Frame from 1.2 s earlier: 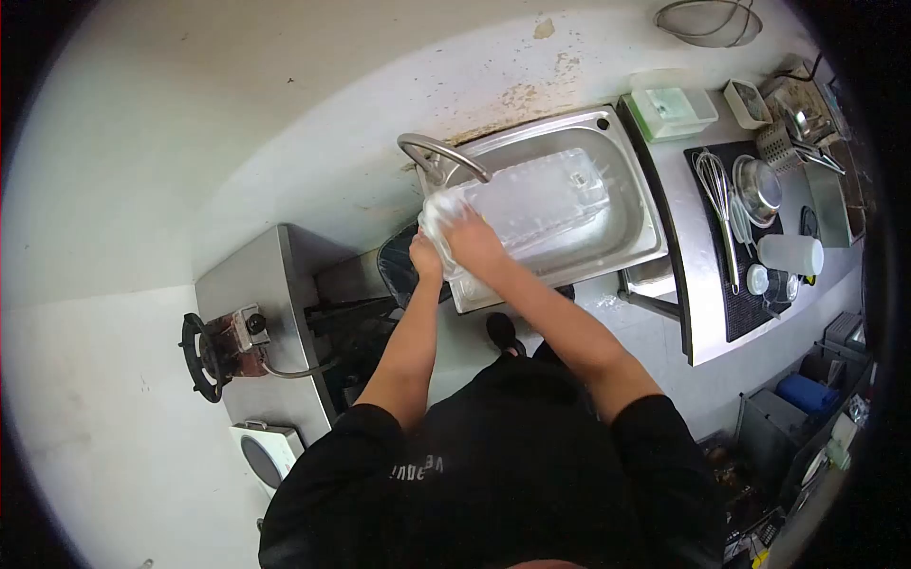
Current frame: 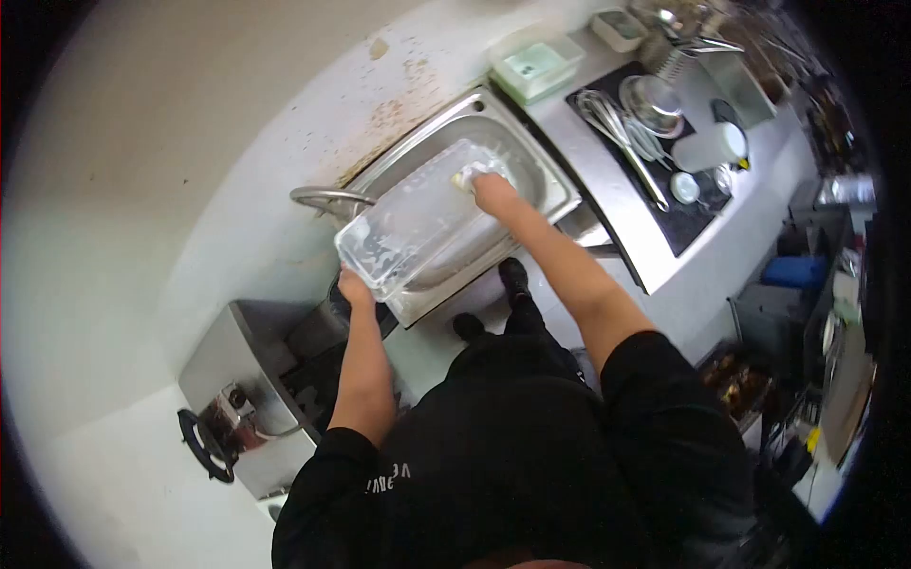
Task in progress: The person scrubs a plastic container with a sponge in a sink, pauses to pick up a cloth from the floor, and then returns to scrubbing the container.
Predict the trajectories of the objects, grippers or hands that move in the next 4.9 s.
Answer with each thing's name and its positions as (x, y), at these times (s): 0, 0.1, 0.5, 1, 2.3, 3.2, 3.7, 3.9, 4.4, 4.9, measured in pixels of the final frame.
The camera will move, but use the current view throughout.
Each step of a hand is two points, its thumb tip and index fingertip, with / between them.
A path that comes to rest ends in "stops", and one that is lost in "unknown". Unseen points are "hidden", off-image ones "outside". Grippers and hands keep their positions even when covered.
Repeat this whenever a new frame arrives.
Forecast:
clear rectangular plastic container: (423, 218) (426, 219) (414, 225) (415, 226) (421, 219) (436, 202) (454, 194) (459, 198) (419, 208) (423, 206)
soapy yellow sponge: (468, 178) (474, 184) hidden hidden (367, 239) (493, 133) (545, 155) (551, 149) (452, 156) (464, 137)
left hand: (350, 258)/(356, 255) (349, 255)/(359, 251) (335, 255)/(347, 247) (338, 263)/(346, 255) (328, 255)/(340, 251) (442, 175)/(445, 173) (395, 232)/(370, 231) (381, 239)/(363, 237) (360, 249)/(337, 240) (365, 251)/(345, 238)
right hand: (475, 192)/(474, 190) (486, 182)/(488, 177) (672, 533)/(672, 513) (662, 428)/(670, 431) (389, 240)/(384, 225) (499, 142)/(506, 132) (543, 149)/(545, 150) (547, 152)/(546, 153) (460, 167)/(450, 147) (458, 152)/(456, 144)

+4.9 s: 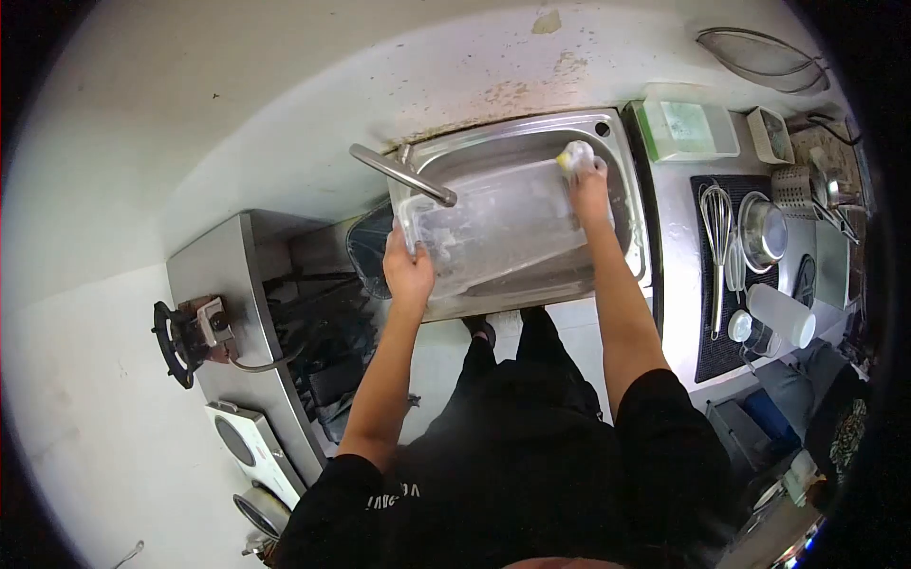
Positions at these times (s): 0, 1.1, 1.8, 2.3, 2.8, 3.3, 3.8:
clear rectangular plastic container: (501, 223) (512, 224) (502, 235) (483, 231) (494, 218) (479, 202) (486, 189)
soapy yellow sponge: (575, 158) (401, 202) (540, 265) (563, 264) (554, 229) (662, 256) (704, 213)
left hand: (414, 243)/(397, 218) (393, 218)/(401, 212) (407, 201)/(400, 196) (389, 199)/(377, 195) (403, 219)/(394, 201) (398, 201)/(377, 195) (384, 189)/(379, 185)
right hand: (561, 172)/(562, 160) (403, 227)/(400, 203) (531, 272)/(533, 261) (568, 273)/(573, 262) (567, 220)/(564, 215) (694, 243)/(697, 207) (720, 230)/(720, 225)

